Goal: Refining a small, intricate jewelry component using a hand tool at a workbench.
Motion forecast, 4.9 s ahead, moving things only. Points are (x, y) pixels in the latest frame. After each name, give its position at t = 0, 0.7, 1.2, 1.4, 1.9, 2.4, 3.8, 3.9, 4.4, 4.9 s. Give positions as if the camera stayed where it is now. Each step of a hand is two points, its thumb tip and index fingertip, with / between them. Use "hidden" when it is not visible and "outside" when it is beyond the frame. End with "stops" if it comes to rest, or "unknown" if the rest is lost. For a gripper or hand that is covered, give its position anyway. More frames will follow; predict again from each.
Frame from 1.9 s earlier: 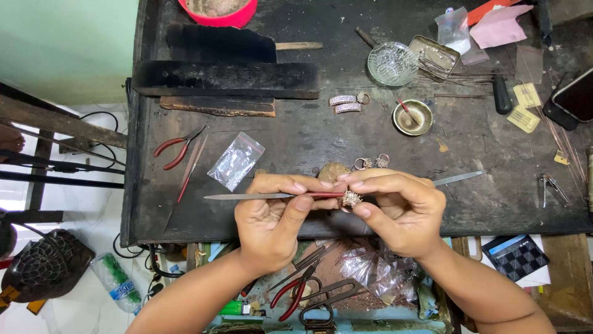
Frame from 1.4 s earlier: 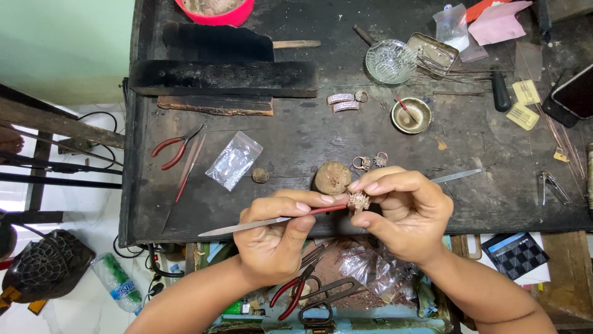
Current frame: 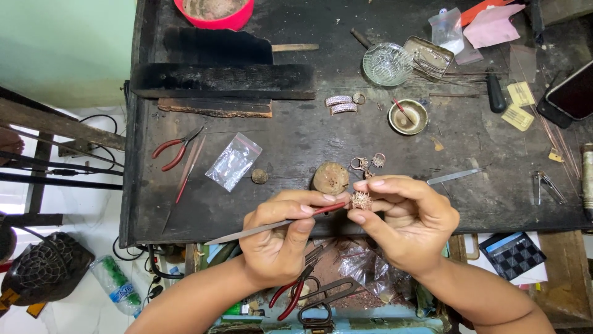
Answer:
red-handled needle file: (277, 225) (274, 231) (277, 225) (278, 223) (268, 195) (289, 163) (298, 164) (299, 164) (303, 166) (307, 165)
ornate filigree ring: (360, 200) (356, 200) (357, 198) (357, 199) (347, 171) (331, 161) stops
left hand: (305, 220)/(307, 211) (306, 226)/(307, 216) (304, 219)/(308, 212) (305, 219)/(309, 212) (299, 189)/(300, 180) (311, 157)/(316, 158) (321, 158)/(324, 163) stops
right hand: (355, 213)/(376, 187) (350, 213)/(369, 198) (357, 211)/(372, 190) (358, 215)/(372, 190) (348, 180)/(354, 165) (338, 166)/(335, 151) (340, 164)/(340, 158) stops

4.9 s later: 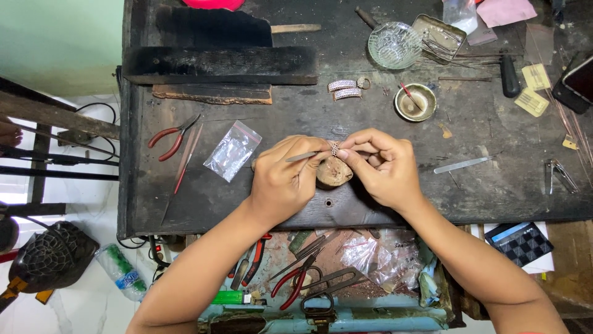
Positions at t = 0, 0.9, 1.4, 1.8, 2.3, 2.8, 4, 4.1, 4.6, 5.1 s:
red-handled needle file: (308, 155) (311, 154) (289, 138) (273, 175) (280, 218) (282, 236) (291, 151) (293, 151) (298, 151) (302, 156)
ornate filigree ring: (334, 148) (335, 148) (334, 149) (354, 159) (361, 181) (361, 185) (335, 150) stops
left hand: (327, 147)/(330, 152) (329, 148)/(331, 153) (310, 138)/(312, 143) (304, 171)/(314, 164) (311, 214)/(315, 206) (308, 226)/(314, 218) (315, 144)/(320, 149) (315, 145)/(320, 151) (320, 145)/(324, 154) (324, 146)/(328, 155)
right hand: (341, 151)/(342, 148) (343, 152)/(343, 146) (341, 152)/(342, 145) (359, 164)/(358, 146) (362, 199)/(374, 172) (359, 202)/(373, 182) (342, 152)/(340, 143) (343, 152)/(339, 139) (344, 153)/(344, 150) (343, 153)/(344, 151)

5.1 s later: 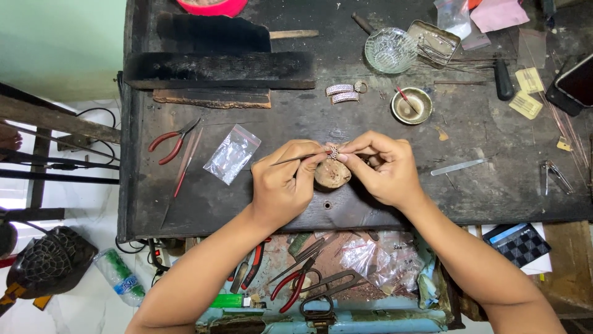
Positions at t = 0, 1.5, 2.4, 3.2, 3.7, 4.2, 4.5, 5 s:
red-handled needle file: (300, 158) (302, 161) (301, 186) (312, 227) (306, 225) (306, 230) (307, 231) (299, 203)
ornate filigree ring: (333, 153) (333, 154) (343, 169) (348, 212) (343, 209) (348, 208) (345, 209) (346, 183)
left hand: (322, 148)/(325, 157) (321, 151)/(325, 158) (318, 169)/(325, 164) (336, 216)/(335, 199) (337, 223)/(328, 201) (340, 229)/(332, 205) (344, 229)/(330, 207) (316, 192)/(319, 178)
right hand: (341, 155)/(341, 153) (340, 155)/(341, 153) (346, 175)/(348, 160) (347, 236)/(360, 202) (356, 214)/(351, 200) (360, 206)/(351, 195) (360, 207)/(348, 196) (354, 187)/(346, 174)

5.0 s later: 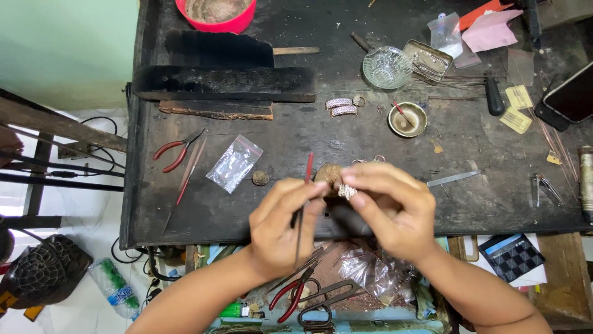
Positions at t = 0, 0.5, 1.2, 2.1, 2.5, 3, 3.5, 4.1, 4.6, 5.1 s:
red-handled needle file: (302, 210) (289, 169) (289, 156) (292, 156) (292, 155) (290, 154) (288, 147) (289, 167) (313, 241) (305, 241)
ornate filigree ring: (347, 191) (333, 161) (333, 163) (332, 162) (332, 162) (331, 162) (332, 162) (349, 162) (356, 214) (348, 214)
left hand: (317, 199)/(321, 186) (306, 159)/(313, 152) (312, 156)/(315, 157) (316, 155)/(317, 161) (317, 156)/(317, 165) (318, 155)/(308, 175) (313, 154)/(315, 161) (303, 164)/(313, 155) (347, 242)/(336, 219) (334, 225)/(331, 213)
right hand: (354, 195)/(347, 183) (342, 161)/(339, 153) (335, 165)/(336, 159) (334, 166)/(337, 165) (334, 167)/(336, 165) (333, 167)/(336, 165) (332, 166)/(337, 164) (351, 167)/(352, 156) (356, 226)/(362, 206) (358, 223)/(364, 215)

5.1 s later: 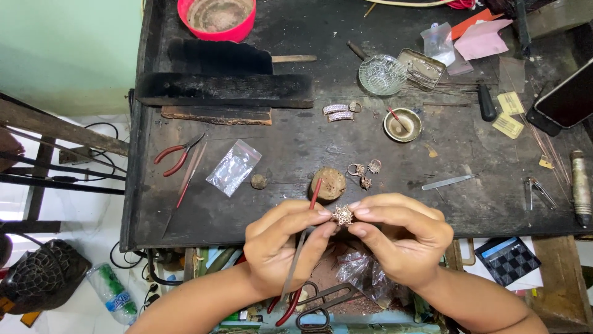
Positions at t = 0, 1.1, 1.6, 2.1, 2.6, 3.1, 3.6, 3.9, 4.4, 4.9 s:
red-handled needle file: (301, 240) (308, 233) (304, 232) (305, 234) (288, 191) (278, 184) (295, 193) (307, 190) (308, 188) (308, 185)
ornate filigree ring: (343, 215) (346, 226) (343, 228) (348, 223) (342, 194) (318, 169) stops
left hand: (329, 225)/(326, 213) (335, 228)/(339, 217) (331, 223)/(335, 212) (337, 233)/(337, 215) (298, 198)/(305, 174) (286, 184)/(287, 150) (299, 195)/(305, 171) (303, 199)/(310, 173) (302, 194)/(309, 170) (301, 191)/(312, 171)
right hand: (353, 224)/(359, 216) (344, 243)/(346, 213) (340, 242)/(345, 215) (347, 239)/(350, 212) (336, 201)/(343, 181) (311, 173)/(316, 160) (329, 168)/(324, 162) (328, 170)/(327, 166) (324, 168)/(333, 171) (326, 169)/(334, 172)

